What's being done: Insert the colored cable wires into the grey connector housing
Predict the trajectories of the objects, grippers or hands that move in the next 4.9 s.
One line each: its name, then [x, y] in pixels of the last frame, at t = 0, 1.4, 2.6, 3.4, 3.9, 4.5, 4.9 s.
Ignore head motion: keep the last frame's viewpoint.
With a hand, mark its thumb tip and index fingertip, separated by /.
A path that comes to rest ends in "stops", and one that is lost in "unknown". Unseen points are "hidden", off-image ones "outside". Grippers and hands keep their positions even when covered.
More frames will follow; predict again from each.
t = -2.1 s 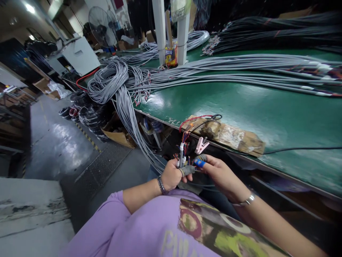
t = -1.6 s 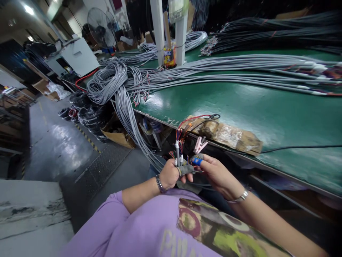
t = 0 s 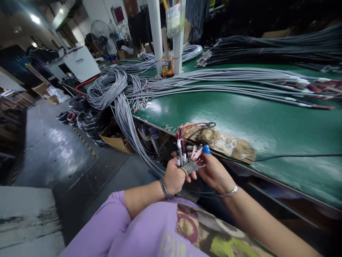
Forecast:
bunch of grey cables with colored wire ends: [181, 158] [176, 166] [172, 163] [177, 159] [177, 160] [177, 166] [177, 166]
left hand: [199, 161]/[194, 171] [192, 172]/[190, 183] [188, 167]/[185, 176] [191, 160]/[191, 169] [191, 162]/[191, 170] [193, 169]/[189, 177] [192, 169]/[188, 177]
right hand: [206, 145]/[192, 160] [190, 169]/[190, 173] [190, 168]/[193, 173] [202, 145]/[188, 155] [204, 148]/[190, 159] [187, 167]/[189, 170] [188, 166]/[189, 168]

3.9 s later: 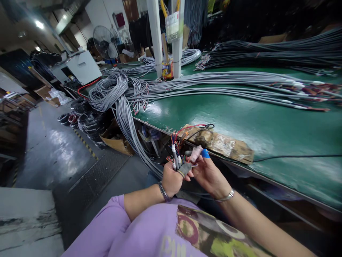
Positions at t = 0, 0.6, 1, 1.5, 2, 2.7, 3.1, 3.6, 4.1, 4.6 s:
left hand: [191, 162]/[191, 170] [192, 169]/[189, 177] [191, 170]/[188, 177] [187, 166]/[187, 177] [192, 170]/[188, 179] [196, 171]/[190, 179] [190, 167]/[186, 178] [191, 161]/[188, 170] [193, 162]/[188, 171] [193, 165]/[187, 171]
right hand: [203, 149]/[190, 160] [187, 168]/[188, 171] [188, 166]/[188, 169] [188, 167]/[190, 171] [200, 155]/[198, 160] [189, 166]/[190, 164] [192, 164]/[193, 163] [202, 149]/[194, 158] unknown

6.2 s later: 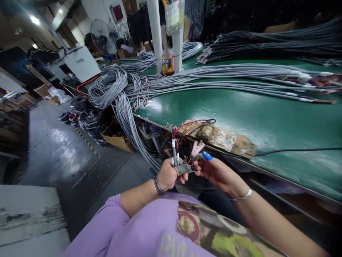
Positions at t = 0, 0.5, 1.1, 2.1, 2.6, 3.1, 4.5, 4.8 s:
left hand: [192, 165]/[186, 172] [197, 171]/[189, 179] [193, 164]/[187, 170] [190, 159]/[187, 165] [192, 157]/[189, 163] [192, 158]/[189, 164] [197, 159]/[195, 165] [195, 161]/[194, 169]
right hand: [202, 154]/[197, 159] [192, 166]/[197, 170] [192, 168]/[194, 169] [200, 149]/[194, 156] [204, 142]/[192, 150] [206, 142]/[193, 148] [202, 140]/[189, 148] [203, 141]/[194, 147]

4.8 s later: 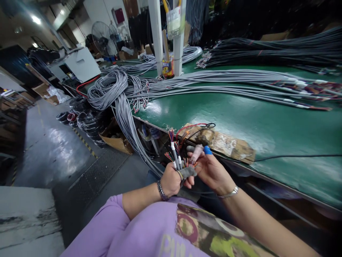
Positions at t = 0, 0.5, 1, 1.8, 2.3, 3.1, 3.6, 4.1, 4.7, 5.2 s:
bunch of grey cables with colored wire ends: [177, 160] [176, 156] [177, 157] [179, 168] [176, 166] [176, 164] [173, 162] [175, 162] [175, 162] [178, 164]
left hand: [195, 166]/[194, 173] [195, 161]/[192, 166] [194, 163]/[191, 168] [195, 174]/[191, 184] [195, 175]/[190, 180] [193, 172]/[188, 178] [190, 170]/[187, 176] [191, 171]/[188, 177] [190, 171]/[187, 175] [193, 178]/[190, 183]

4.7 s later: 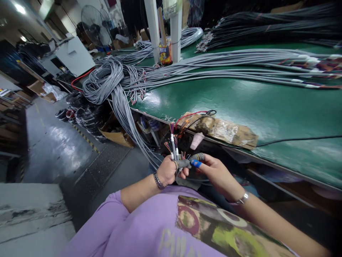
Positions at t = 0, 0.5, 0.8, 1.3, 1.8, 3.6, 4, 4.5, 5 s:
left hand: [190, 160]/[187, 164] [193, 166]/[190, 172] [191, 161]/[187, 168] [191, 161]/[187, 169] [186, 156]/[184, 165] [194, 151]/[190, 158] [190, 145]/[187, 153] [194, 147]/[188, 153] [186, 151]/[183, 158]
right hand: [191, 162]/[192, 163] [193, 160]/[194, 163] [198, 156]/[198, 156] [190, 159]/[192, 155] [188, 159]/[191, 154] unknown

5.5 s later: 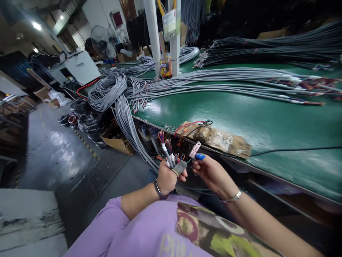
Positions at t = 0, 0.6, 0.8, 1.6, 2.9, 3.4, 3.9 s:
bunch of grey cables with colored wire ends: [169, 159] [175, 154] [176, 154] [171, 158] [169, 161] [170, 161] [173, 170]
left hand: [186, 161]/[183, 167] [189, 155]/[187, 162] [191, 155]/[188, 161] [186, 158]/[185, 165] [184, 165]/[182, 171] [177, 163]/[186, 171] [182, 176]/[189, 184]
right hand: [196, 153]/[196, 159] [200, 143]/[197, 154] unknown

